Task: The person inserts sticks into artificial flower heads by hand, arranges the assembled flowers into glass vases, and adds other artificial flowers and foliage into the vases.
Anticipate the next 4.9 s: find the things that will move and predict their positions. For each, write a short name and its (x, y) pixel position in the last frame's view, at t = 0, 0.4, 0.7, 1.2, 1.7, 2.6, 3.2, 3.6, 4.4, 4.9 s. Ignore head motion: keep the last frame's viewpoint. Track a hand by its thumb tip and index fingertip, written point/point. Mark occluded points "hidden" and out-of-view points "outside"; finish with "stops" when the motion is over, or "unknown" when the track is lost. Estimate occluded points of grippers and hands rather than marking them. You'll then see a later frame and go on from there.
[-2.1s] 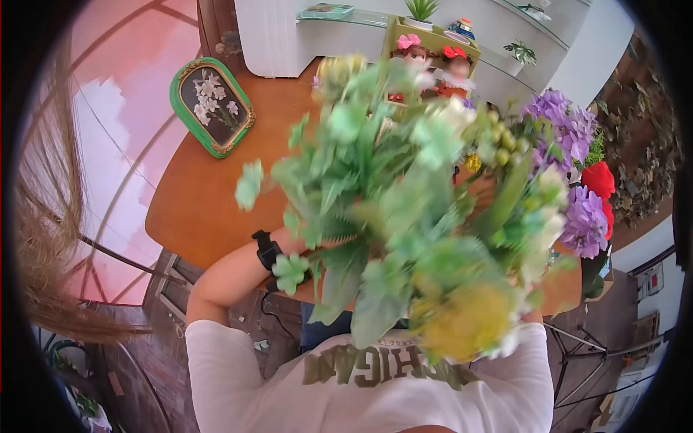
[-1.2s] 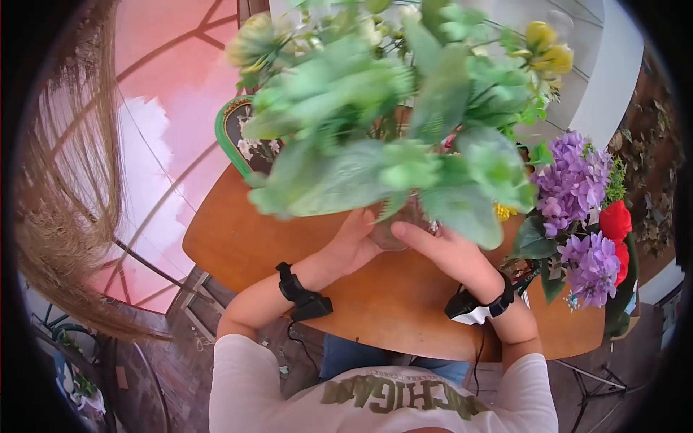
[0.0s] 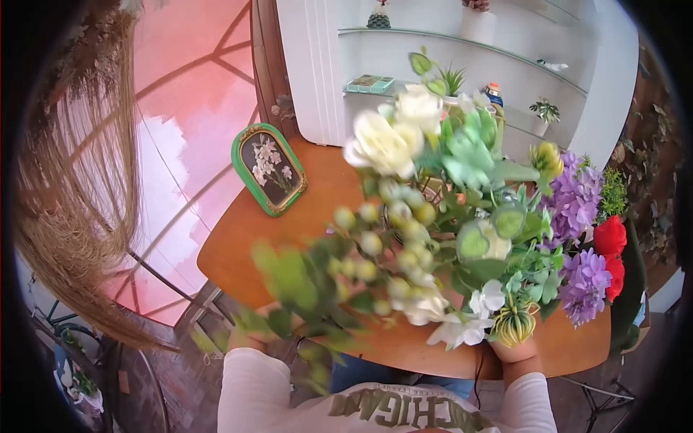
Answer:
glass vase of white roses and greenery: (422, 222) (410, 230) (370, 271) (387, 265) (360, 252) (320, 169) (304, 163) (317, 166) (311, 169) (308, 170)
glass vase of purple, blue and yellow pompom flowers: (470, 227) (470, 227) (470, 227) (470, 227) (470, 227) (470, 227) (468, 226) (469, 224) (474, 242) (476, 283)
peach pompom flower: (454, 195) (454, 195) (454, 195) (454, 195) (454, 195) (454, 195) (455, 196) (455, 195) (447, 213) (427, 311)
left hand: (404, 235)/(389, 194) (324, 292)/(319, 250) (325, 230)/(318, 198) (327, 231)/(321, 203) (328, 226)/(326, 199) (339, 197)/(331, 194) (320, 186)/(316, 183) (333, 197)/(329, 188) (313, 215)/(304, 196) (426, 291)/(423, 259)
right hand: (452, 324)/(452, 300) (433, 279)/(429, 253) (396, 300)/(388, 276) (384, 302)/(376, 284) (387, 303)/(378, 288) (450, 290)/(465, 258) (456, 264)/(489, 230) (448, 258)/(475, 224) (446, 273)/(463, 244) (442, 317)/(449, 290)

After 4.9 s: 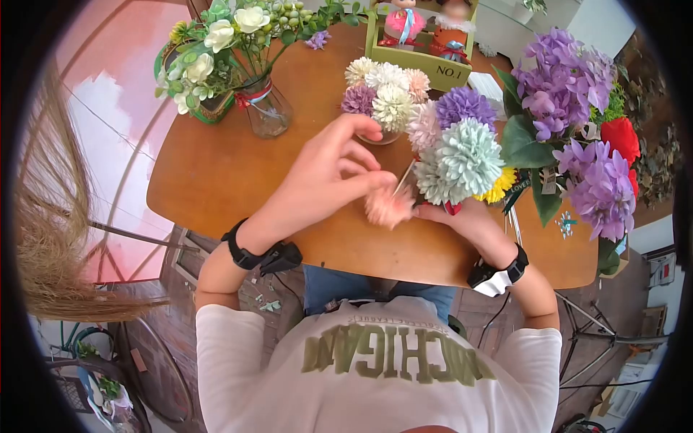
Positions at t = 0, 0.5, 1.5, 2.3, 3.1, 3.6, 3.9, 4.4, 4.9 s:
glass vase of purple, blue and yellow pompom flowers: (457, 157) (448, 152) (430, 164) (431, 158) (438, 124) (465, 112) (456, 137) (463, 127) (444, 142)
peach pompom flower: (389, 205) (362, 256) (338, 132) (396, 154) (389, 130) (423, 103) (428, 104) (456, 96) (464, 115)
left hand: (385, 177)/(377, 134) (360, 240)/(353, 207) (354, 175)/(331, 91) (413, 198)/(416, 107) (405, 152)/(419, 88) (408, 194)/(411, 104) (383, 163)/(412, 141) (410, 155)/(415, 77) (358, 150)/(419, 99)
right hand: (412, 212)/(419, 177) (402, 211)/(414, 186) (397, 227)/(391, 182) (398, 229)/(392, 181) (416, 215)/(437, 138) (453, 231)/(476, 148) (437, 212)/(468, 118) (454, 211)/(462, 116) (432, 210)/(465, 124)

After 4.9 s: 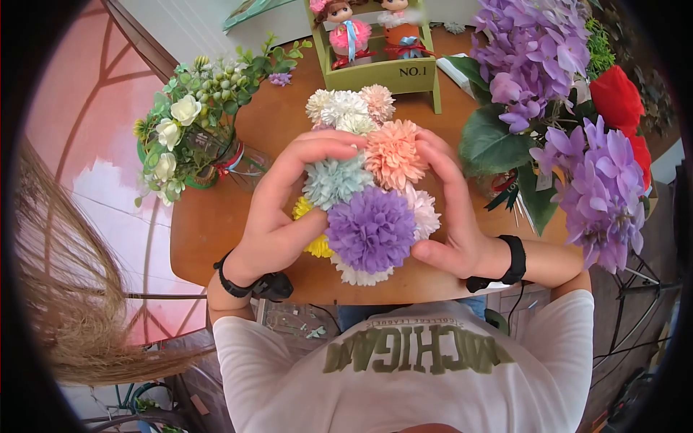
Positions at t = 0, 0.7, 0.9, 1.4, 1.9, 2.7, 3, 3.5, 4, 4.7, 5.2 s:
glass vase of purple, blue and yellow pompom flowers: (368, 206) (366, 235) (365, 228) (368, 222) (418, 190) (421, 135) (376, 107) (345, 105) stops
peach pompom flower: (396, 154) (370, 188) (375, 175) (371, 165) (442, 130) (456, 93) (406, 65) (368, 60) stops
small vase of white, pink and mauve pompom flowers: (349, 111) (349, 111) (349, 111) (349, 111) (348, 127) (312, 174) (336, 212) (370, 211) (362, 218) (356, 222) (356, 223)
left hand: (313, 212)/(351, 145) (370, 255)/(387, 161) (367, 250)/(377, 151) (308, 172)/(272, 96) (355, 152)/(296, 114) (336, 210)/(315, 164) (338, 243)/(339, 196) (340, 244)/(362, 207) (322, 229)/(332, 179) (310, 208)/(329, 158) (331, 227)/(340, 155)
right hand: (403, 251)/(418, 147) (401, 250)/(390, 173) (400, 255)/(405, 154) (389, 281)/(368, 207) (411, 249)/(408, 207) (403, 199)/(417, 150) (372, 164)/(386, 124) (403, 161)/(399, 141) (374, 175)/(366, 155) (376, 170)/(376, 156) (377, 196)/(366, 164)

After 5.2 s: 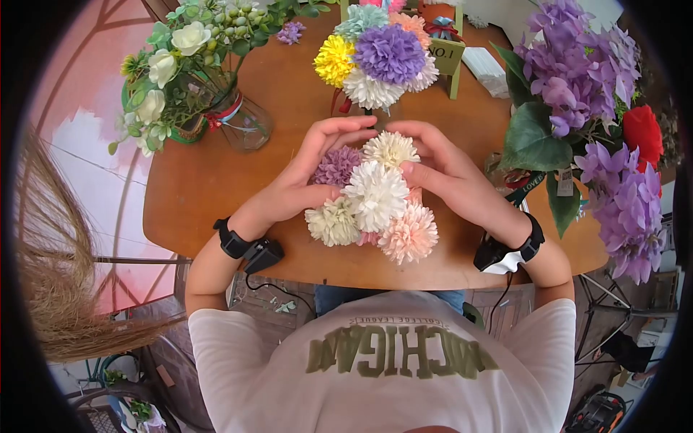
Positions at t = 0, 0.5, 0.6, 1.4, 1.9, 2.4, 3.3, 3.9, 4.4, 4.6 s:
small vase of white, pink and mauve pompom flowers: (372, 197) (375, 197) (378, 194) (373, 205) (379, 197) (333, 191) (291, 181) stops
vase of purple hydrangeas and red flowers: (579, 135) (579, 135) (579, 135) (579, 135) (579, 135) (579, 135) (593, 142) (540, 119) (504, 143) (504, 148)
left hand: (345, 198)/(364, 119) (333, 192)/(359, 133) (329, 191)/(357, 121) (336, 277)/(350, 146) (275, 187)/(270, 168) (297, 225)/(299, 187) (357, 293)/(373, 256) (303, 260)/(297, 234) (245, 272)/(231, 271) (372, 315)/(380, 295)
right hand: (400, 170)/(388, 134) (401, 167)/(384, 138) (410, 150)/(394, 120) (426, 199)/(426, 98) (420, 235)/(416, 182) (355, 240)/(343, 181) (524, 207)/(553, 172) (491, 191)/(491, 167) (466, 163)/(466, 140) (492, 163)/(491, 141)

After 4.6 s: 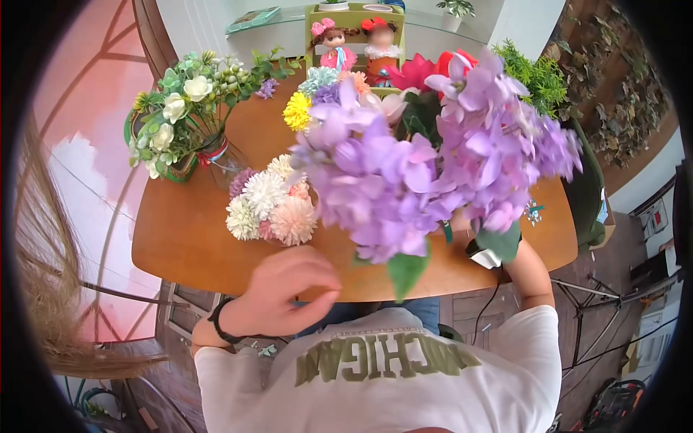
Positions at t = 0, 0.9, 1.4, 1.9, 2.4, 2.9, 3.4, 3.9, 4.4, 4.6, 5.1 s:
vase of purple hydrangeas and red flowers: (428, 162) (439, 161) (423, 166) (422, 164) (420, 157) (420, 163) (428, 165) (434, 165) (395, 146) (397, 147) (428, 162)
left hand: (330, 301)/(334, 278) (344, 154)/(337, 108) (327, 209)/(352, 182) (376, 215)/(381, 199) (365, 220)/(372, 205) (334, 245)/(342, 233) (371, 231)/(377, 220) (382, 219)/(385, 209) (384, 220)/(389, 198) (411, 207)/(415, 186) (385, 264)/(393, 247)
right hand: (431, 182)/(430, 165) (418, 189)/(413, 172) (441, 203)/(434, 191) (445, 200)/(431, 196) (430, 143)/(421, 132) (435, 115)/(428, 101) (408, 77)/(401, 60) (351, 52)/(341, 34) (288, 48)/(277, 34) (291, 47)/(280, 33) (376, 49)/(371, 32)

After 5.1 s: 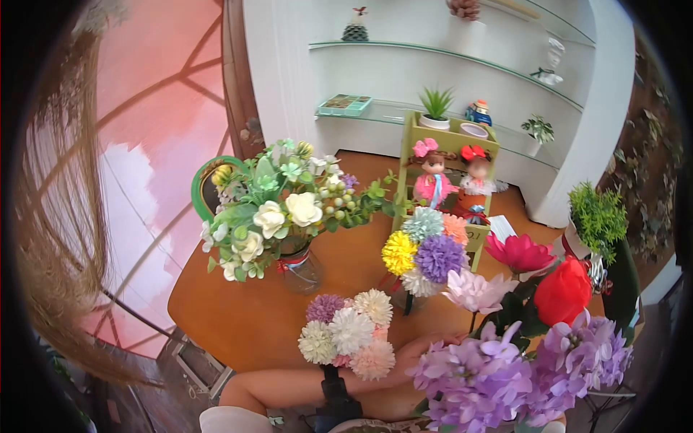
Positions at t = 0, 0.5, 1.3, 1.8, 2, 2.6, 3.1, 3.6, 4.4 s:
vase of purple hydrangeas and red flowers: (520, 346) (506, 350) (521, 324) (514, 310) (514, 309) (510, 314) (517, 308) (514, 311) (507, 310)
left hand: (435, 391)/(446, 376) (418, 384)/(430, 373) (440, 343)/(445, 332) (433, 344)/(442, 335) (427, 344)/(435, 340) (429, 345)/(436, 344) (437, 344)/(441, 331) (432, 340)/(434, 334) (424, 340)/(429, 337)
right hand: (479, 192)/(479, 173) (529, 247)/(532, 229) (513, 307)/(514, 288) (530, 389)/(534, 372) (515, 431)/(516, 423) unknown

